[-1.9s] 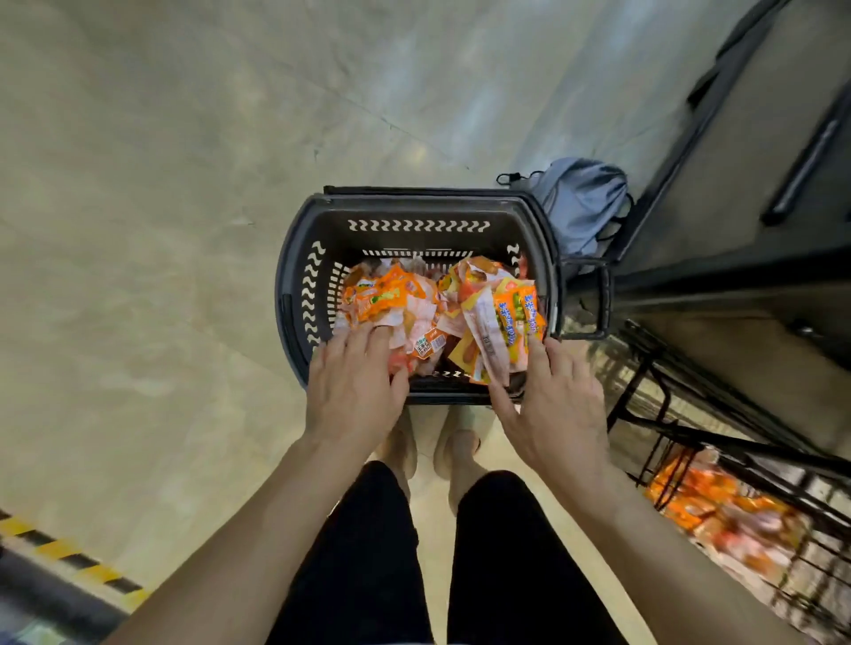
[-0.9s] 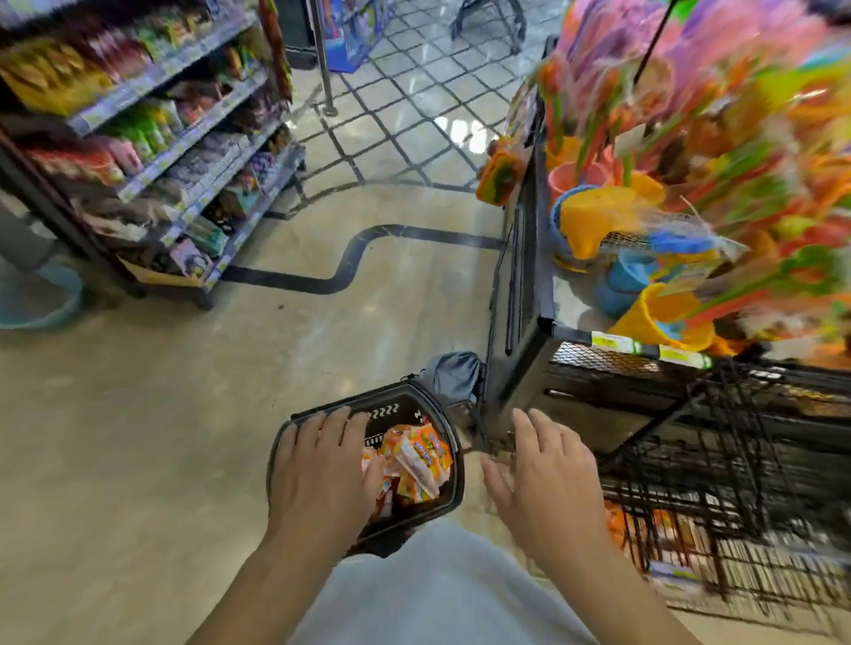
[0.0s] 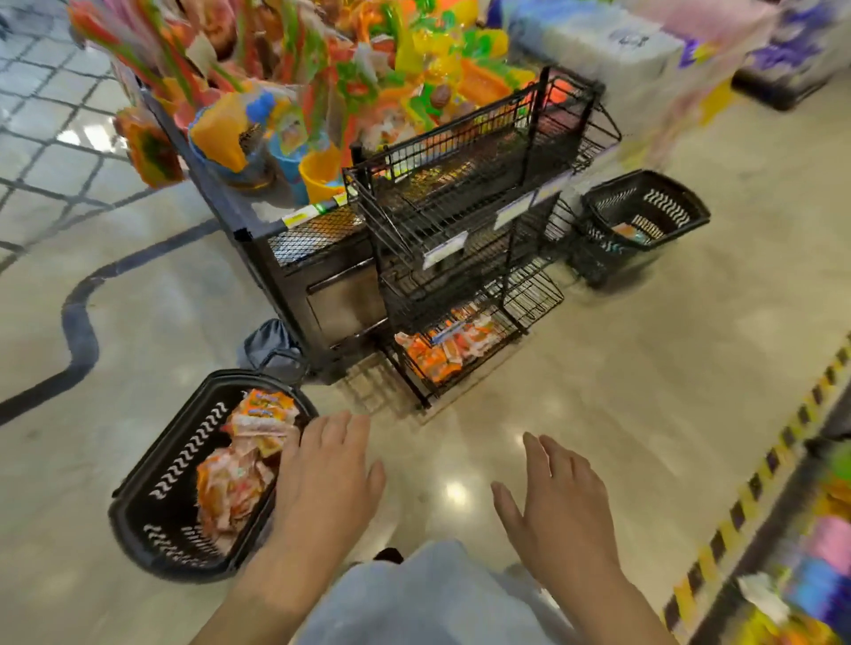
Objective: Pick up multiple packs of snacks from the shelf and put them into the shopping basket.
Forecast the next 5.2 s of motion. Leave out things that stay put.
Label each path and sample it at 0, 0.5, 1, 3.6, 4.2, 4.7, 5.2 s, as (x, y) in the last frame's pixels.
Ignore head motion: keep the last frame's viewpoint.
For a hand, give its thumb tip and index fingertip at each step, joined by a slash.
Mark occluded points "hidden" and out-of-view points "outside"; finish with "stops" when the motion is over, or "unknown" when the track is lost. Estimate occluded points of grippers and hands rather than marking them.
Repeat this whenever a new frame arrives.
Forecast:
bunch of orange sausage snack packs: (428, 355) (428, 355) (428, 355) (452, 354) (515, 368) (517, 342) (419, 465)
bunch of orange sausage snack packs: (471, 332) (471, 332) (471, 332) (496, 337) (594, 332) (619, 259) (537, 323)
left hand: (371, 480)/(354, 446) (577, 424)/(548, 382) (540, 376)/(516, 357) (469, 332)/(463, 335) (531, 331)/(522, 337) (549, 296)/(536, 298) (443, 430)/(415, 443)
right hand: (501, 491)/(532, 452) (661, 432)/(687, 394) (628, 362)/(636, 350) (498, 330)/(498, 322) (602, 314)/(597, 307) (649, 237)/(630, 225) (570, 303)/(535, 291)

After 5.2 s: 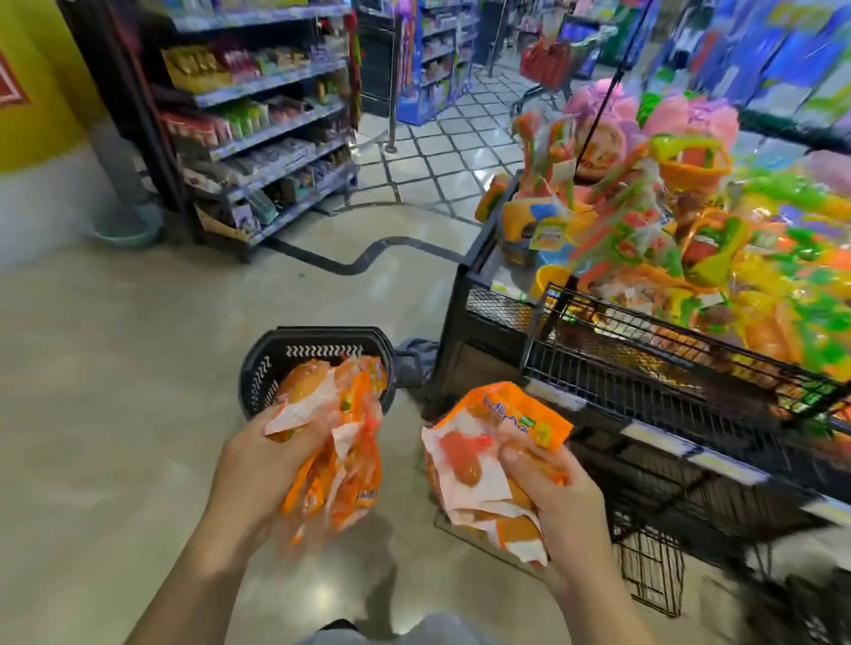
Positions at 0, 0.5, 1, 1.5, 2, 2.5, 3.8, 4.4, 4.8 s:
bunch of orange sausage snack packs: (330, 446) (213, 384) (247, 302) (293, 316) (313, 360) (315, 367) stops
bunch of orange sausage snack packs: (492, 468) (357, 389) (347, 299) (350, 318) (354, 361) stops
left hand: (341, 418)/(326, 407) (224, 363)/(213, 363) (250, 287)/(241, 295) (302, 312)/(286, 312) (331, 374)/(310, 358) (328, 376)/(306, 360) (283, 258)/(271, 239) (344, 277)/(360, 255) (450, 404)/(480, 370)
right hand: (502, 458)/(502, 430) (360, 378)/(368, 365) (352, 296)/(353, 287) (350, 313)/(360, 309) (351, 367)/(363, 354) (349, 374)/(367, 360) (349, 258)/(377, 245) (381, 351)/(433, 350) (457, 537)/(521, 573)

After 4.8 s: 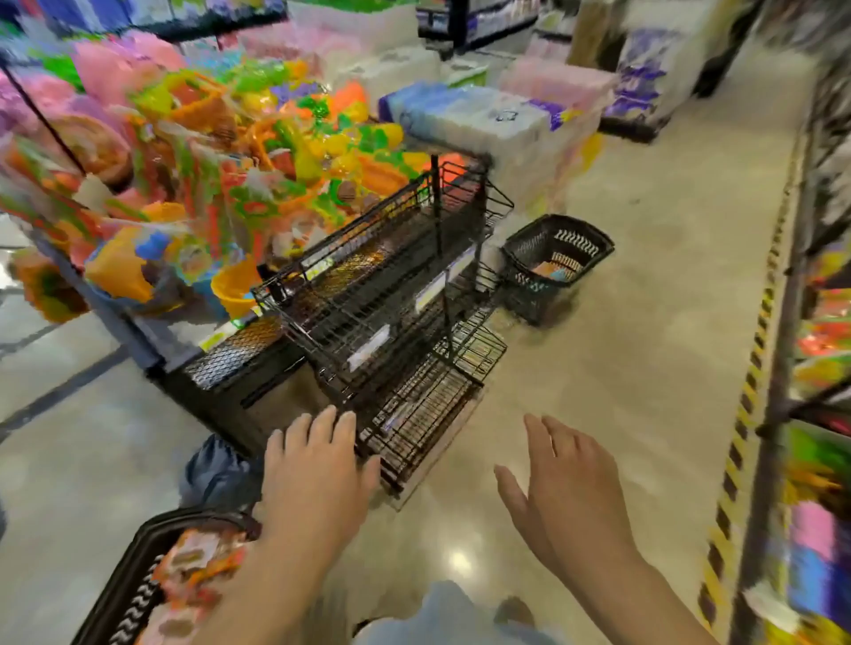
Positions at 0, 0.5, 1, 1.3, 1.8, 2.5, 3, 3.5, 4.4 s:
pink and blue cod sausage pack: (544, 271) (544, 271) (544, 271) (544, 271) (544, 271) (544, 271) (544, 271) (530, 279) (547, 243)
pink and blue cod sausage pack: (560, 275) (560, 275) (560, 275) (560, 275) (560, 275) (560, 275) (560, 275) (545, 274) (574, 237)
left hand: (384, 447)/(354, 400) (593, 352)/(562, 316) (645, 237)/(622, 226) (656, 213)/(636, 202) (666, 171)/(643, 164) (596, 159)/(578, 159) (555, 242)/(542, 247) (538, 272)/(523, 287) (552, 244)/(547, 244)
right hand: (502, 486)/(537, 438) (702, 378)/(726, 364) (724, 264)/(740, 272) (728, 236)/(744, 246) (723, 169)/(733, 159) (628, 159)/(630, 159) (570, 229)/(572, 228) (551, 273)/(555, 267) (576, 235)/(578, 234)

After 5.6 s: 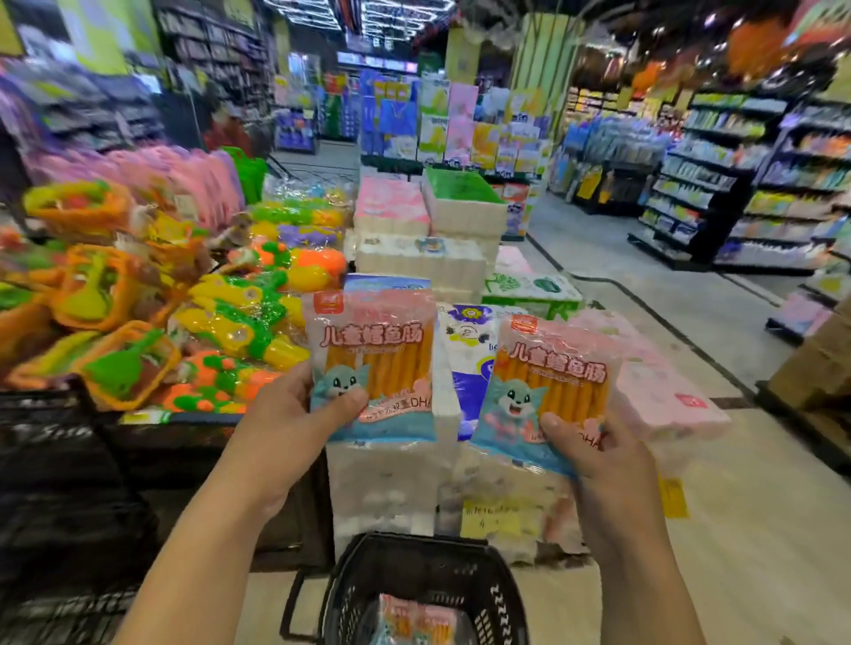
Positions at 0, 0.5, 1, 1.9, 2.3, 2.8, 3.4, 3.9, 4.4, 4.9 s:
pink and blue cod sausage pack: (372, 366) (17, 436) outside outside outside outside outside stops
pink and blue cod sausage pack: (548, 392) (281, 380) outside outside outside outside outside outside stops
left hand: (363, 392)/(362, 366) outside outside outside outside outside outside outside outside outside
right hand: (543, 423)/(543, 405) (267, 419)/(279, 404) outside outside outside outside outside outside outside outside

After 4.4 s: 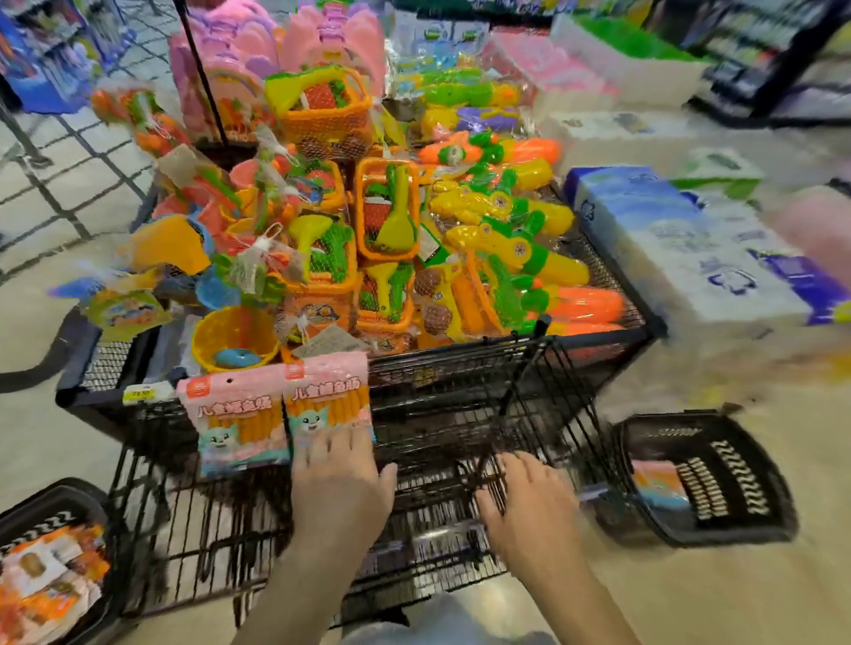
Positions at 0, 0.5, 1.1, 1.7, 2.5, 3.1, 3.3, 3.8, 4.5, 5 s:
pink and blue cod sausage pack: (646, 481) (646, 481) (646, 481) (646, 481) (646, 481) (631, 482) (633, 481) (679, 468) (849, 354) outside
pink and blue cod sausage pack: (669, 485) (669, 485) (669, 485) (669, 485) (669, 485) (664, 481) (669, 479) (729, 470) outside outside
left hand: (395, 471)/(357, 433) (692, 527)/(650, 465) outside/(849, 467) (845, 435)/(806, 407) (684, 492)/(664, 482) (644, 486)/(617, 485) (637, 486)/(630, 483) (684, 471)/(677, 468) outside outside
right hand: (478, 479)/(503, 442) (762, 635)/(795, 604) outside outside (711, 493)/(713, 485) (664, 491)/(674, 487) (668, 492)/(672, 488) (727, 478)/(728, 474) outside outside

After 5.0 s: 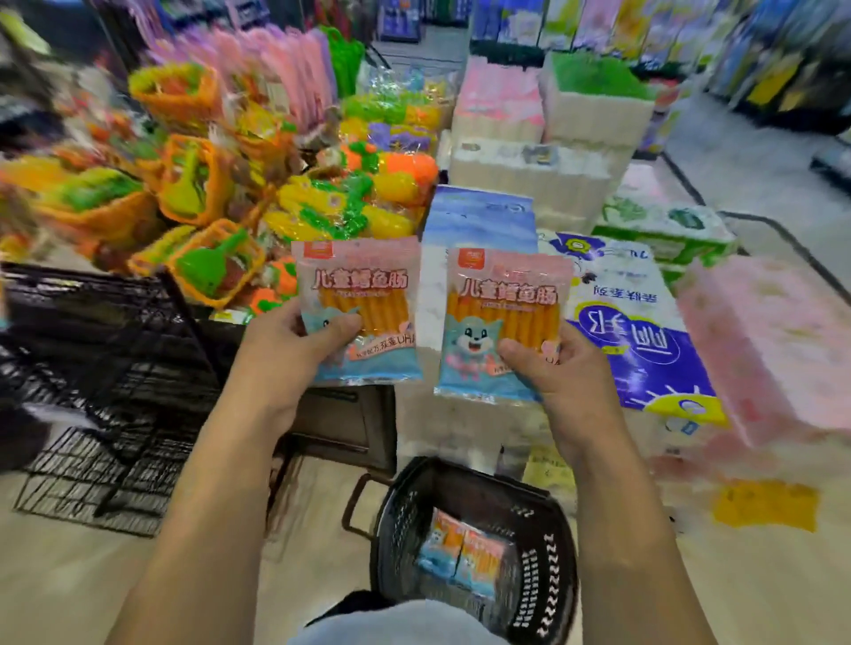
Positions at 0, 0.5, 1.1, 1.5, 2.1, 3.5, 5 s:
pink and blue cod sausage pack: (359, 310) (88, 425) outside outside outside (3, 279) outside
pink and blue cod sausage pack: (503, 324) (321, 364) outside outside outside (57, 280) (39, 288)
left hand: (356, 319)/(353, 308) (99, 434)/(89, 412) outside outside outside (7, 292)/(7, 277) outside
right hand: (498, 348)/(508, 329) (327, 387)/(337, 360) outside outside outside (75, 306)/(88, 290) outside/(50, 341)

